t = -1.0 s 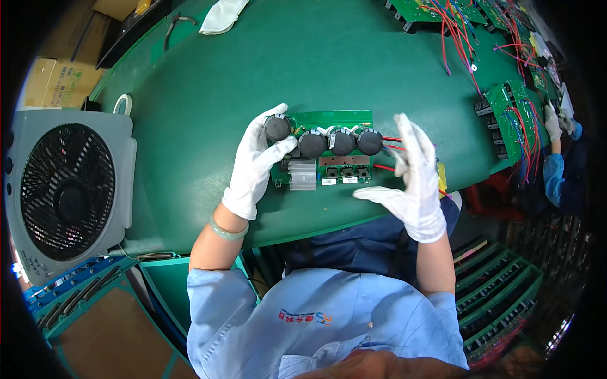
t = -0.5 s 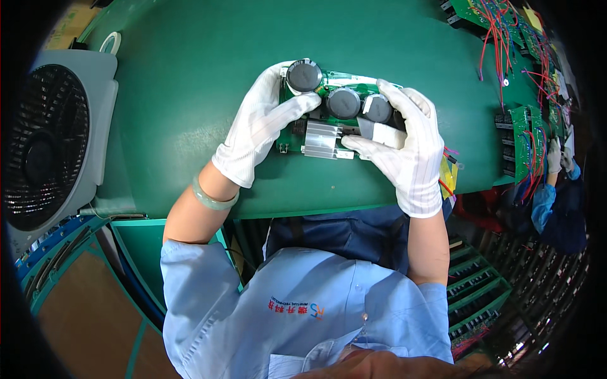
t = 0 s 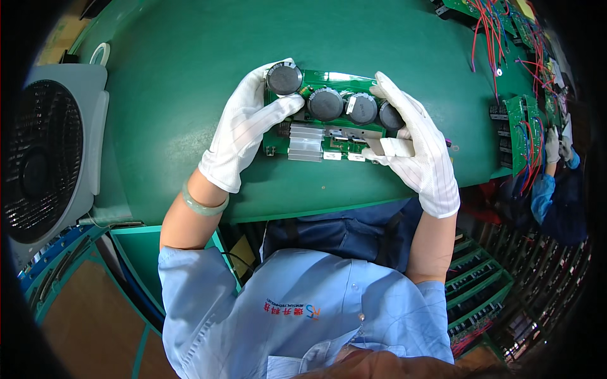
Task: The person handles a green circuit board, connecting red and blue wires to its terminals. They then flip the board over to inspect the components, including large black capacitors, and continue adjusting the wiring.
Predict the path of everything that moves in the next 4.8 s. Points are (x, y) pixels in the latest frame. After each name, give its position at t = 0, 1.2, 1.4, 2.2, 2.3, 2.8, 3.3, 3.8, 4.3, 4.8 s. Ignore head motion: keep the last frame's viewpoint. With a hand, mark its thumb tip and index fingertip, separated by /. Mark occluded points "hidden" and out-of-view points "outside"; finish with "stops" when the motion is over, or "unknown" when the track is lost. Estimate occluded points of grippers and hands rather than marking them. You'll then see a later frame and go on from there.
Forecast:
green circuit board with black capacitors and wires: (332, 116) (330, 122) (331, 121) (333, 124) (332, 124) (332, 124) (377, 160) (416, 167) outside (170, 28)
small blade with white handle: (391, 147) (398, 180) (390, 162) hidden hidden hidden (431, 198) (439, 221) (434, 229) (416, 76)
left hand: (296, 100)/(287, 70) (297, 110)/(286, 64) (299, 114)/(289, 64) (298, 117)/(289, 61) (301, 115)/(288, 59) (303, 121)/(292, 63) (327, 190)/(375, 182) (379, 183)/(428, 169) (208, 46)/(204, 27) (164, 71)/(171, 57)
right hand: (368, 152)/(381, 78) (392, 185)/(399, 155) (398, 171)/(394, 142) (397, 174)/(392, 148) (396, 174)/(390, 148) (397, 181)/(390, 149) (438, 203)/(445, 188) (442, 226)/(451, 214) (429, 221)/(432, 207) (419, 47)/(397, 38)

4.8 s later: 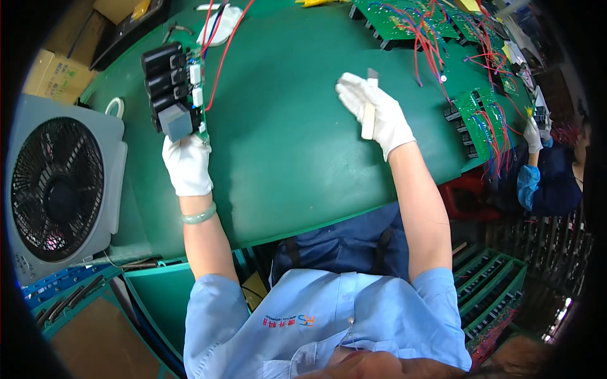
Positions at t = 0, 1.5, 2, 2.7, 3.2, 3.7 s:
green circuit board with black capacitors and wires: (178, 93) (312, 145) (316, 148) (315, 148) (319, 169) (321, 154)
small blade with white handle: (370, 106) (405, 159) (388, 161) (390, 159) (391, 162) hidden
left hand: (176, 128)/(181, 117) (282, 134)/(276, 116) (280, 144)/(276, 119) (266, 133)/(276, 113) (269, 146)/(292, 133) (266, 133)/(266, 113)
right hand: (366, 82)/(350, 79) (388, 153)/(379, 145) (367, 167)/(360, 158) (369, 167)/(362, 156) (368, 171)/(365, 162) (388, 206)/(382, 203)

